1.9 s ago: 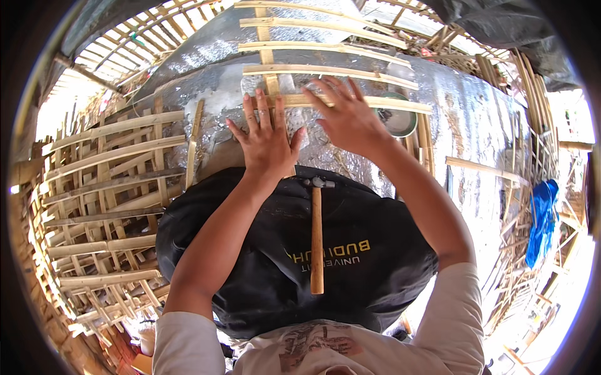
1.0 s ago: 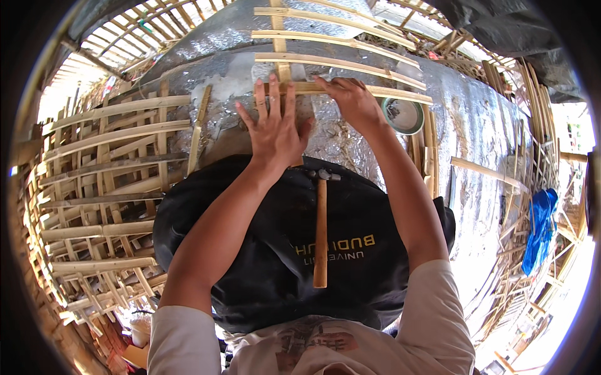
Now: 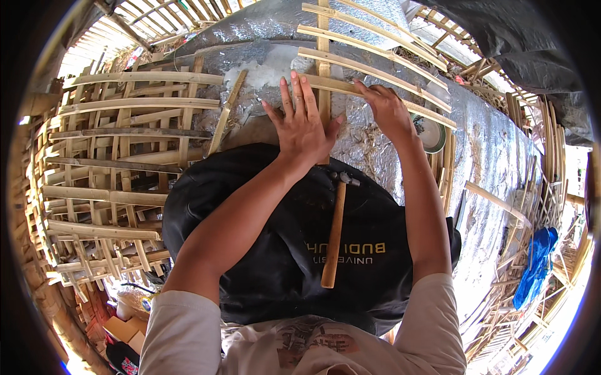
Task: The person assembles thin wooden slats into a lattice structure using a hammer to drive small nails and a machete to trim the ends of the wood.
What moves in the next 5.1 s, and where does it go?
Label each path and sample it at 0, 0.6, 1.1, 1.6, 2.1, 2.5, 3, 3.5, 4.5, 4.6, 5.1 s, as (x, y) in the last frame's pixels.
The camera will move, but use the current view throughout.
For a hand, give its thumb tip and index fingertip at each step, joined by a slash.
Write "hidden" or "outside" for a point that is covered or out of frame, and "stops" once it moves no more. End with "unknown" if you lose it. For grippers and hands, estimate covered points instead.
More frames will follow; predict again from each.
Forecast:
right hand: (375, 101)/(357, 81) (371, 101)/(355, 82) (366, 100)/(355, 84) (367, 99)/(355, 85) (368, 100)/(355, 85) (371, 101)/(356, 85) (370, 102)/(357, 86) (366, 102)/(353, 87) (367, 109)/(354, 81) (365, 115)/(352, 81) (353, 125)/(335, 89)

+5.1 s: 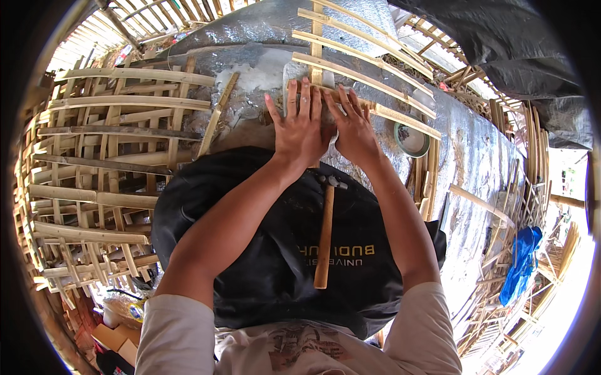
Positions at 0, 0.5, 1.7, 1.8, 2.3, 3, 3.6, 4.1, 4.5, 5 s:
left hand: (330, 130)/(315, 88) (333, 128)/(318, 86) (229, 115)/(228, 114) (228, 115)/(228, 114) (224, 116)/(224, 114) (257, 79)/(255, 77) (314, 83)/(314, 79) (313, 84)/(310, 80) (267, 53)/(259, 53) (294, 110)/(282, 110)

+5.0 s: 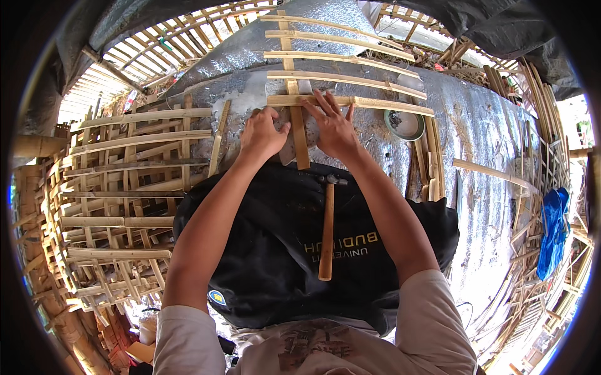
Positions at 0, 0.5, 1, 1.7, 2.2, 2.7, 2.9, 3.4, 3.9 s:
left hand: (286, 122)/(275, 125) (204, 87)/(187, 54) (179, 113)/(166, 102) (282, 119)/(279, 120) (287, 123)/(281, 121) (280, 129)/(276, 125) (285, 129)/(277, 125) (321, 178)/(351, 189) (333, 162)/(367, 167)

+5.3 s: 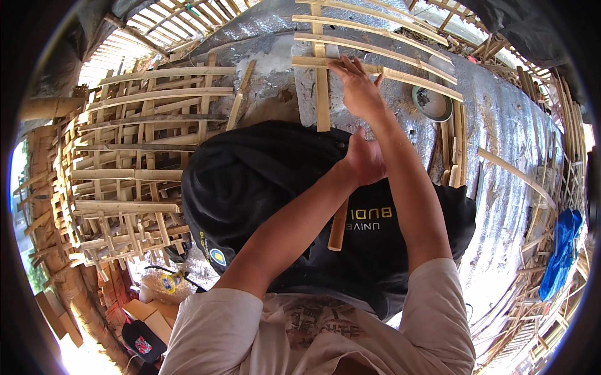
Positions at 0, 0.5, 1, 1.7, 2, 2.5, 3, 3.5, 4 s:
left hand: (371, 125)/(403, 132) (353, 155)/(358, 157) (303, 90)/(295, 88) (308, 86)/(304, 84) (306, 86)/(306, 82) (310, 89)/(307, 83) (308, 90)/(304, 81) (305, 91)/(299, 87) (307, 80)/(301, 73)

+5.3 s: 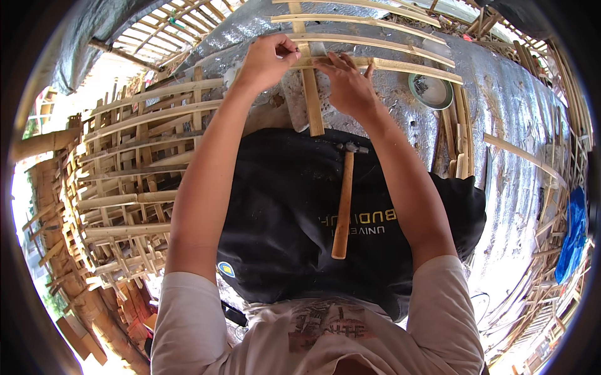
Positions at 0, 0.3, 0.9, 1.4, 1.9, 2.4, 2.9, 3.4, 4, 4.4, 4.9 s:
small nail: (297, 51) (305, 51) (304, 55) (308, 57) (309, 57) (300, 52) (309, 56) stops
left hand: (296, 54)/(289, 52) (302, 53)/(297, 51) (304, 58)/(300, 55) (307, 57)/(299, 55) (308, 58)/(302, 55) (301, 52)/(296, 49) (307, 57)/(299, 56) stops

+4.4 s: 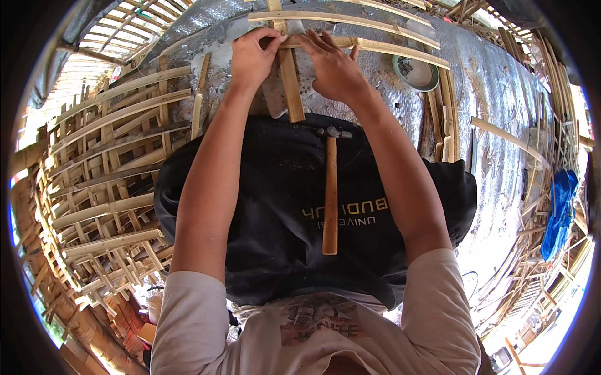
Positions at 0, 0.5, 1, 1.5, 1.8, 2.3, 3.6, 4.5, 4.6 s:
hammer with wooden handle: (332, 189) (332, 189) (332, 189) (332, 189) (332, 189) (332, 189) (331, 190) (369, 169) (375, 167)
right hand: (322, 70)/(297, 38) (322, 74)/(304, 35) (330, 71)/(305, 36) (344, 54)/(332, 21) (370, 67)/(353, 33) (361, 72)/(355, 35) (333, 163)/(340, 130) (364, 153)/(353, 146) (370, 148)/(358, 145)

